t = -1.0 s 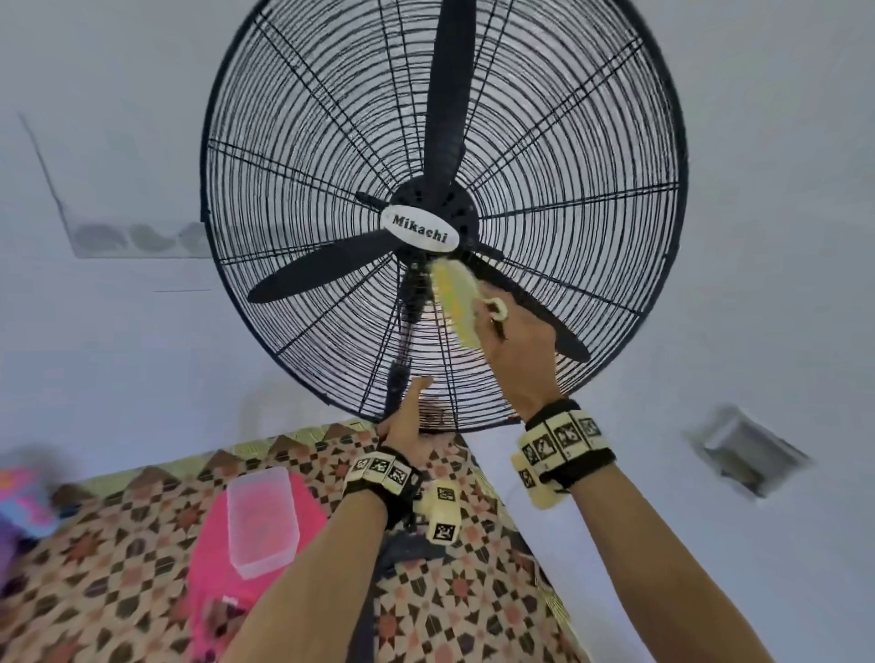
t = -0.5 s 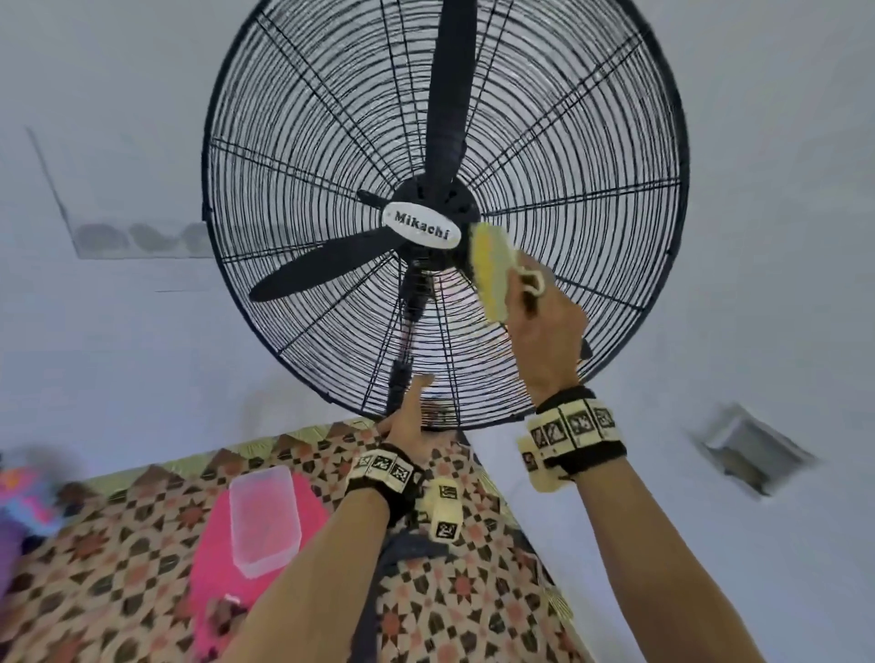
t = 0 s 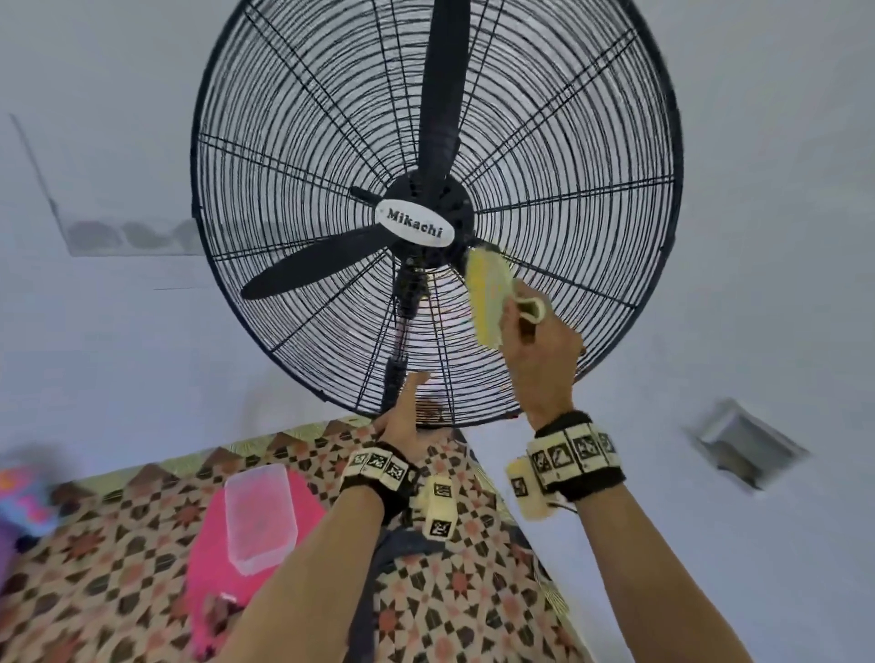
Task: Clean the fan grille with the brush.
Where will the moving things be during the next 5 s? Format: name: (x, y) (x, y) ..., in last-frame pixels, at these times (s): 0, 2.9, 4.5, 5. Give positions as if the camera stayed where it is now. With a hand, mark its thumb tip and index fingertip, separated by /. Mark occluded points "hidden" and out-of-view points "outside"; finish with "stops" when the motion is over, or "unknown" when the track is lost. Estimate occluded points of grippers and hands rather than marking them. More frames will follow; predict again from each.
yellow scrub brush: (489, 295) (524, 399) (502, 417) (492, 363)
black pedestal fan: (433, 200) (421, 209) stops
right hand: (505, 308)/(511, 288) (539, 425)/(536, 403) (547, 436)/(542, 426) unknown

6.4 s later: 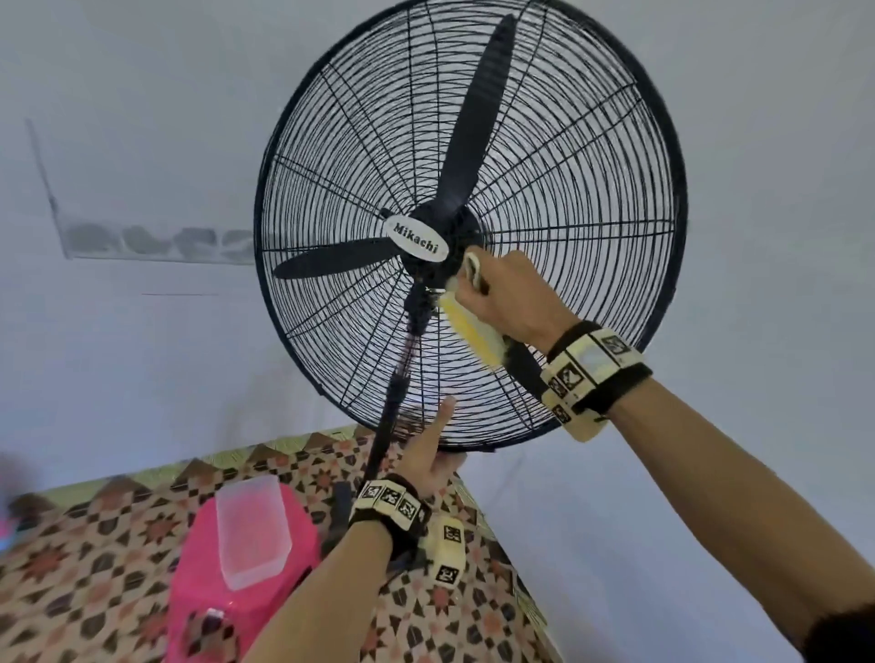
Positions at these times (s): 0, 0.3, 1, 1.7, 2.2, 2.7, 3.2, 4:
yellow scrub brush: (472, 325) (458, 300) (502, 389) (526, 435) (529, 410) (549, 431) (554, 442) (575, 445)
black pedestal fan: (448, 232) (446, 231) (445, 234) (445, 236) (447, 238) (458, 246) (457, 246) (468, 250)
left hand: (459, 411)/(471, 426) (460, 411)/(468, 428) (459, 403)/(464, 421) (460, 405)/(464, 423) (464, 403)/(460, 424) (467, 404)/(487, 422) (492, 409)/(483, 438) (517, 403)/(509, 431)
right hand: (457, 277)/(466, 278) (461, 278)/(463, 275) (493, 359)/(498, 355) (524, 420)/(524, 411) (542, 454)/(539, 414) (576, 480)/(564, 444) (598, 487)/(567, 460) (616, 490)/(584, 463)

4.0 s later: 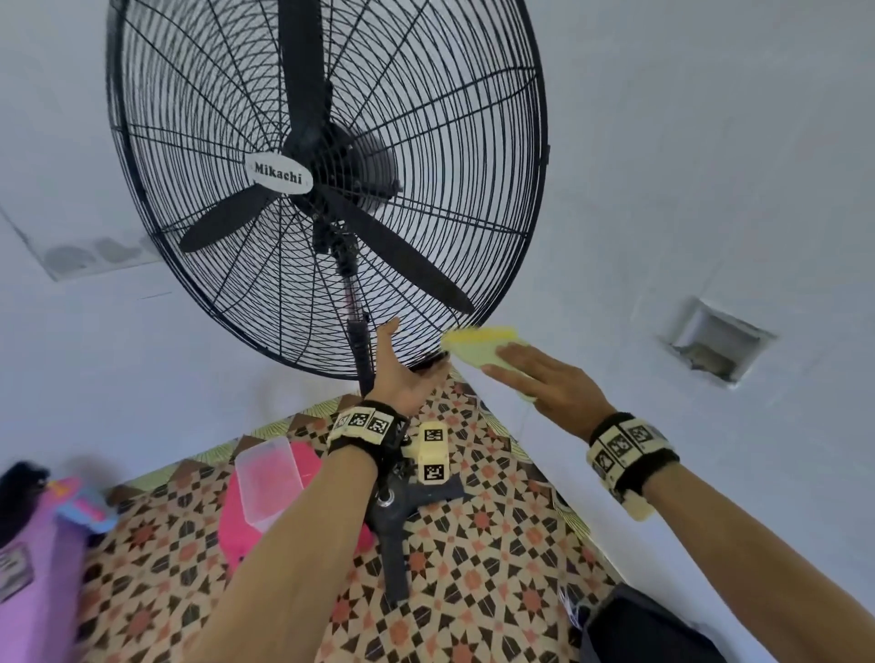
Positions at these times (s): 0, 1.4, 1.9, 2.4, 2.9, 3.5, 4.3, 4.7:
yellow scrub brush: (483, 349) (330, 210) (325, 216) (343, 202) (355, 222) (358, 223) (391, 209) (402, 233)
black pedestal fan: (321, 167) (314, 148) stops
left hand: (415, 318)/(435, 349) (297, 214)/(315, 205) (285, 223)/(320, 212) (308, 210)/(327, 191) (319, 240)/(350, 224) (326, 218)/(350, 205) (362, 221)/(387, 208) (374, 238)/(400, 224)
right hand: (540, 387)/(487, 365) (473, 243)/(521, 245) (472, 240)/(513, 247) stops

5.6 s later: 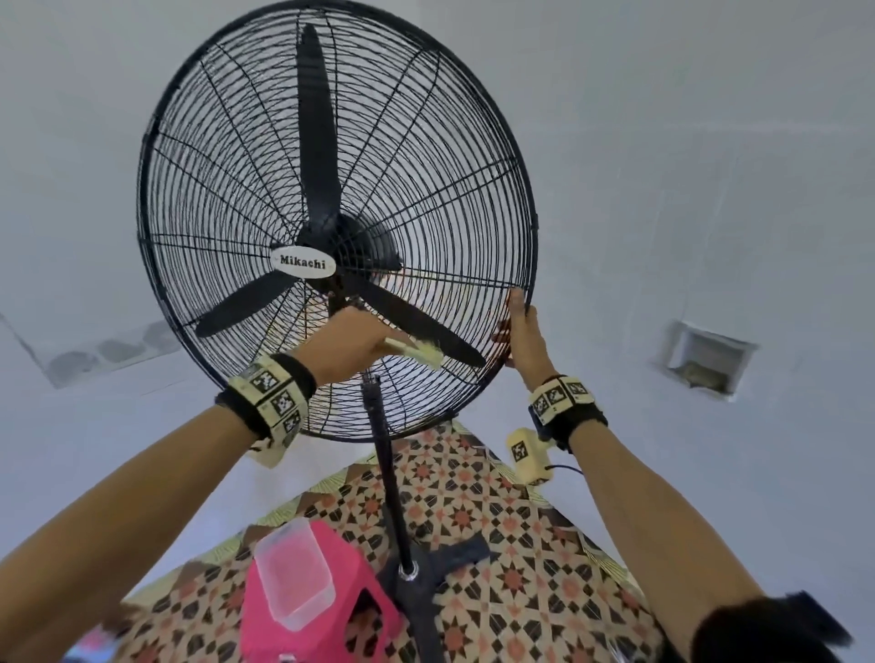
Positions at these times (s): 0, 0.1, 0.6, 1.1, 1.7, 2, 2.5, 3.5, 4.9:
yellow scrub brush: (417, 350) (420, 345) (448, 343) (471, 299) (487, 304) (485, 351) (487, 359) (504, 315) (303, 240)
black pedestal fan: (335, 238) (334, 237) (335, 239) (338, 239) (349, 240) (359, 242) (366, 239) (365, 243) (335, 238)
left hand: (398, 347)/(418, 337) (394, 339)/(418, 327) (408, 333)/(444, 325) (433, 305)/(463, 291) (447, 326)/(487, 327) (455, 371)/(490, 361) (488, 372)/(493, 368) (488, 335)/(509, 326) (297, 221)/(294, 186)
right hand: (519, 290)/(518, 303) (521, 291)/(519, 302) (516, 295)/(518, 306) (525, 293)/(505, 310) (527, 303)/(492, 317) (521, 309)/(491, 323) (517, 311)/(487, 330) (516, 308)/(500, 330) (480, 258)/(523, 253)

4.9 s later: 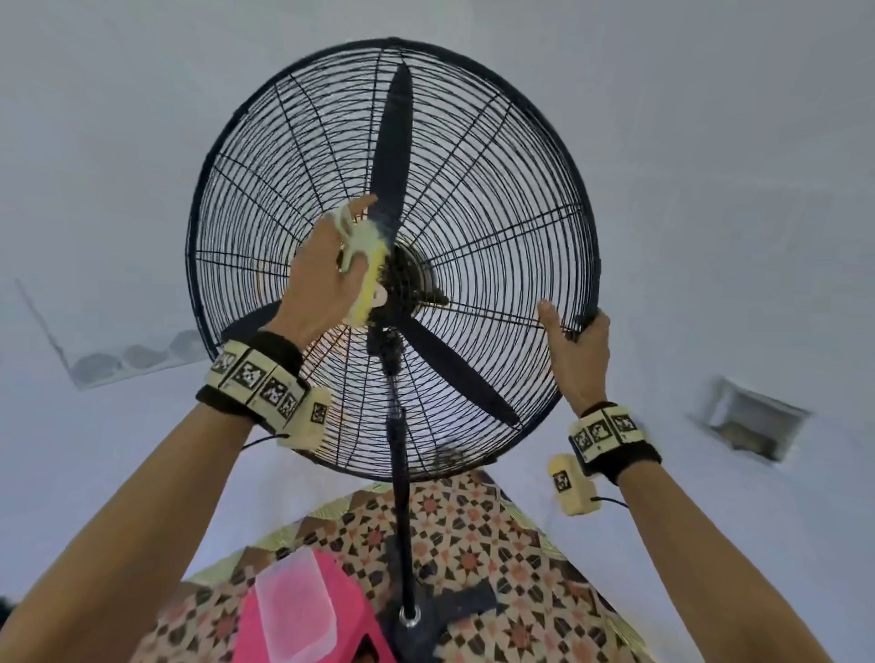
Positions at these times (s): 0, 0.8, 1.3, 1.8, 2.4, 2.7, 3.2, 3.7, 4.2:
yellow scrub brush: (364, 271) (393, 270) (382, 276) (386, 289) (443, 303) (464, 313) (453, 302) (539, 330) (513, 318)
left hand: (361, 251)/(362, 216) (411, 338)/(375, 308) (423, 339)/(369, 313) (426, 342)/(371, 318) (424, 340)/(370, 317) (425, 341)/(371, 316) (427, 342)/(377, 319) (512, 370)/(443, 346) (511, 375)/(445, 348)
right hand: (542, 303)/(583, 300) (409, 279)/(412, 251) (388, 284)/(364, 259) (394, 287)/(376, 269) (425, 279)/(414, 275) (439, 283)/(432, 283) (454, 291)/(439, 282) (499, 293)/(495, 296) (509, 303)/(499, 304)

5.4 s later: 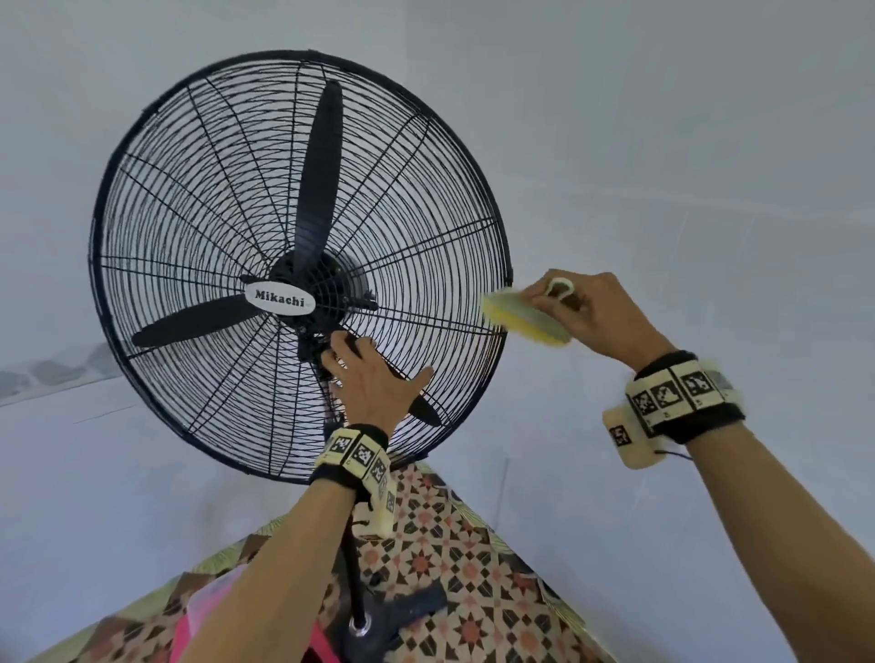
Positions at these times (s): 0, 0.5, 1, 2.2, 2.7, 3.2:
yellow scrub brush: (524, 316) (476, 336) (507, 342) (327, 298) (319, 266) (355, 297)
left hand: (430, 370)/(366, 348) (428, 370)/(365, 351) (430, 372)/(365, 352) (366, 360)/(326, 333) (371, 361)/(336, 340) (371, 361)/(334, 341)
right hand: (543, 290)/(536, 292) (530, 332)/(523, 333) (553, 350)/(548, 350) (330, 323)/(308, 304) (339, 299)/(312, 276) (371, 324)/(334, 305)

